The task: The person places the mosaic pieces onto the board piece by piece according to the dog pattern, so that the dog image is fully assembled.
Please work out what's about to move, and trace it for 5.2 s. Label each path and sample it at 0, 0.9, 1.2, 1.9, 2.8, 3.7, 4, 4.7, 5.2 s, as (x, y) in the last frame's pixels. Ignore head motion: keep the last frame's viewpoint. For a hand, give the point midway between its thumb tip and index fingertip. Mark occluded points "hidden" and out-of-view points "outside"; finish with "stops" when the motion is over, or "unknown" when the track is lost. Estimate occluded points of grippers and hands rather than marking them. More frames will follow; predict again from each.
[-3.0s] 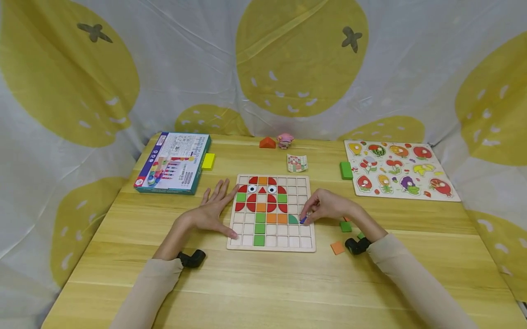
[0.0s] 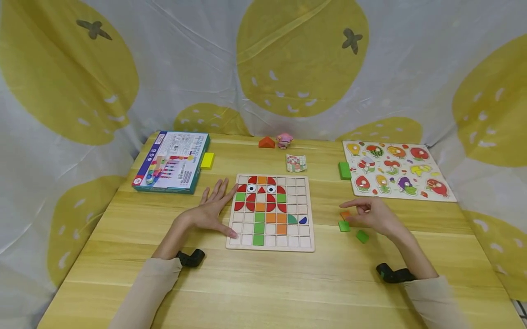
orange square tile: (346, 215) (345, 215) (324, 214) (274, 230) stops
green square tile: (344, 227) (344, 227) (344, 227) (344, 227) (344, 227) (344, 227) (344, 231) (302, 229) (295, 230)
right hand: (336, 214) (340, 218) (318, 218) (267, 233) (265, 231) (334, 232) (341, 234) (302, 233) (293, 233)

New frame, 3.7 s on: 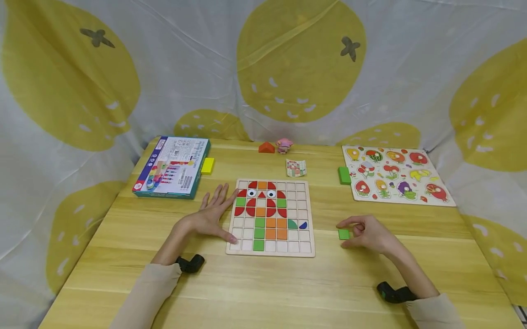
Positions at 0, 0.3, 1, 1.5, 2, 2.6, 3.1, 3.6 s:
green square tile: (344, 234) (344, 235) (303, 233) (296, 234) stops
green square tile: (363, 241) (363, 241) (363, 241) (363, 241) (363, 241) (363, 241) (355, 238) (348, 234)
right hand: (334, 236) (341, 238) (302, 237) (293, 237) (288, 237) (354, 241) (350, 241) (345, 238)

